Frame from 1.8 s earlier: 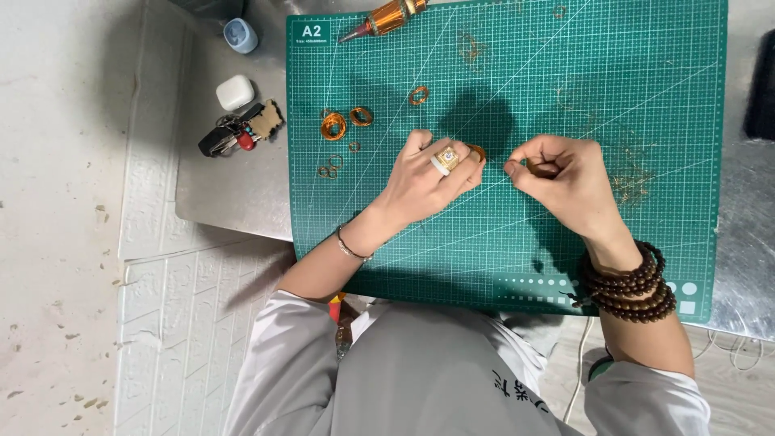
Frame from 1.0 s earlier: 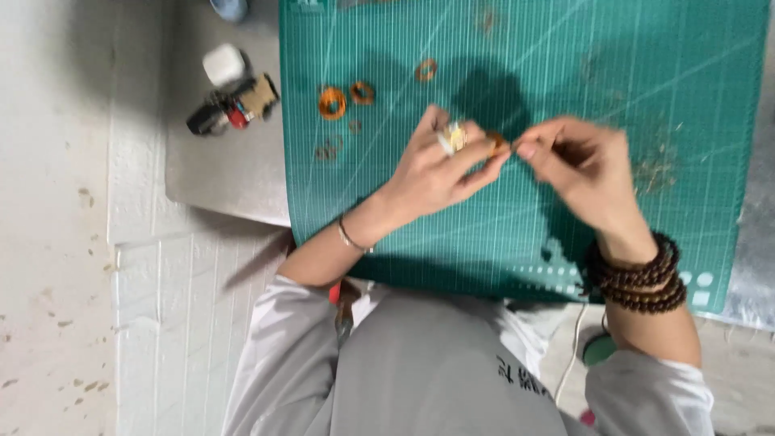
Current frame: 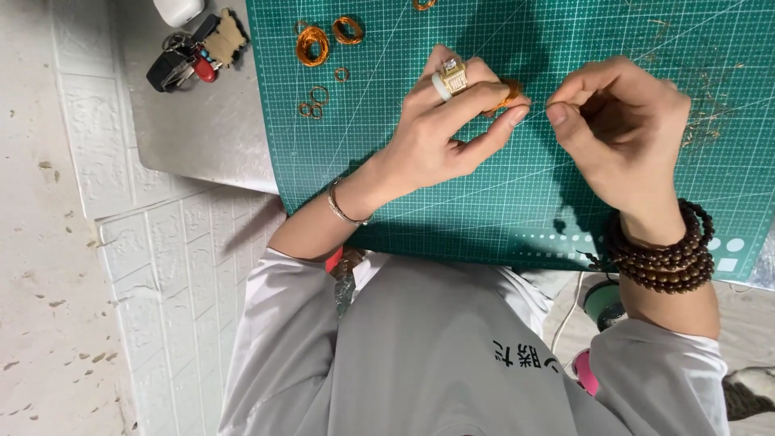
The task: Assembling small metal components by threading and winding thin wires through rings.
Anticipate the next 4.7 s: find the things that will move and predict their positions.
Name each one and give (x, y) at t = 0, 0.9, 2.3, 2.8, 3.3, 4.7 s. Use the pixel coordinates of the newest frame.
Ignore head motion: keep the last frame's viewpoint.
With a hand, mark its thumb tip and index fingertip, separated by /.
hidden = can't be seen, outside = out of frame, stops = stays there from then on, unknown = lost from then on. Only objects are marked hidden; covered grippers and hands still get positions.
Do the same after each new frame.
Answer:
left hand: (525, 108)/(516, 103) (520, 110)/(523, 97) (517, 92)/(527, 89) (521, 96)/(519, 98) stops
right hand: (550, 101)/(556, 104) (541, 110)/(550, 106) (533, 99)/(530, 98) (544, 112)/(533, 116) (538, 99)/(539, 97) (541, 118)/(538, 118)

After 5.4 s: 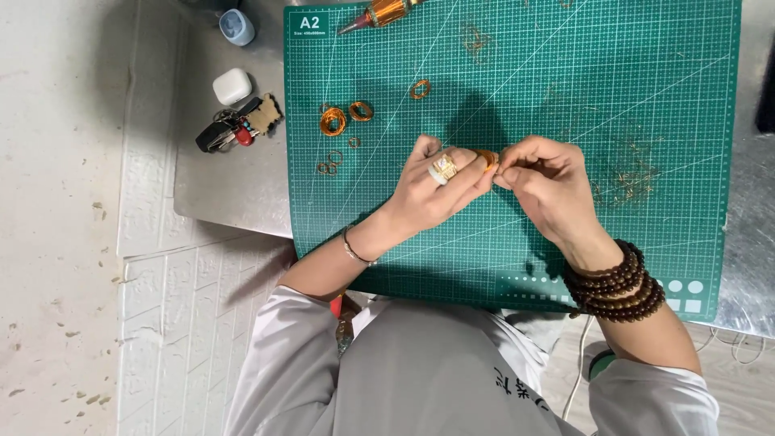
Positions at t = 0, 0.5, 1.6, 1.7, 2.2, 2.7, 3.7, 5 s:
copper wire coil: (487, 159) (487, 136) (438, 122) (426, 107) (459, 115) (482, 148) (479, 181) (460, 183)
left hand: (487, 166)/(487, 167) (486, 158)/(491, 138) (442, 126)/(454, 96) (434, 115)/(442, 83) (456, 125)/(463, 114) (465, 159)/(491, 149) (482, 192)/(492, 193) (474, 187)/(489, 188)
right hand: (503, 174)/(499, 173) (548, 165)/(547, 167) (522, 150)/(521, 152) (519, 147)/(517, 150) (492, 184)/(489, 178) (526, 165)/(523, 164) (583, 152)/(571, 138) (505, 166)/(495, 147)

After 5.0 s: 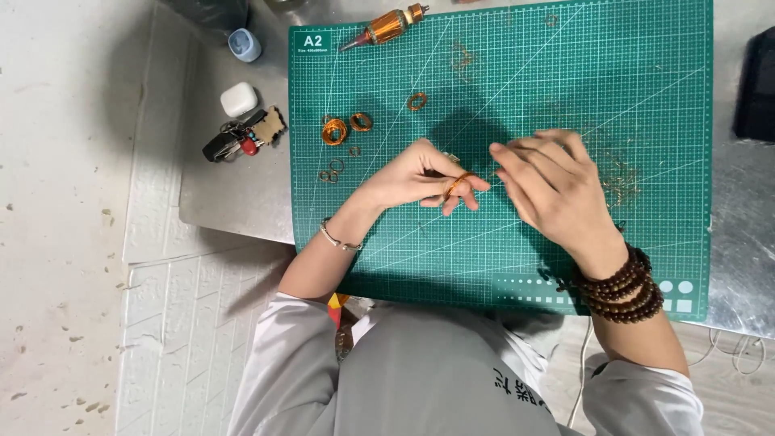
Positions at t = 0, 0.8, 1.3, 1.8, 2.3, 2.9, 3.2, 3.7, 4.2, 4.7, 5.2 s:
copper wire coil: (457, 185) (464, 205) (450, 199) (445, 195) (453, 180) (434, 192) (421, 166) (447, 174) (410, 152) (475, 162) (474, 184)
left hand: (469, 189)/(483, 190) (472, 215)/(485, 217) (457, 207)/(473, 209) (455, 203)/(470, 203) (460, 191)/(470, 187) (444, 195)/(443, 209) (437, 171)/(446, 174) (460, 184)/(472, 185) (424, 139)/(444, 129) (465, 163)/(476, 169) (469, 185)/(494, 193)
right hand: (498, 168)/(488, 150) (515, 160)/(505, 174) (544, 136)/(533, 146) (560, 124)/(555, 126) (618, 100)/(607, 96) (673, 77)/(654, 83) (647, 90)/(644, 88) (482, 165)/(473, 137) (494, 141)/(481, 140) (500, 161)/(500, 168) (529, 153)/(522, 156)

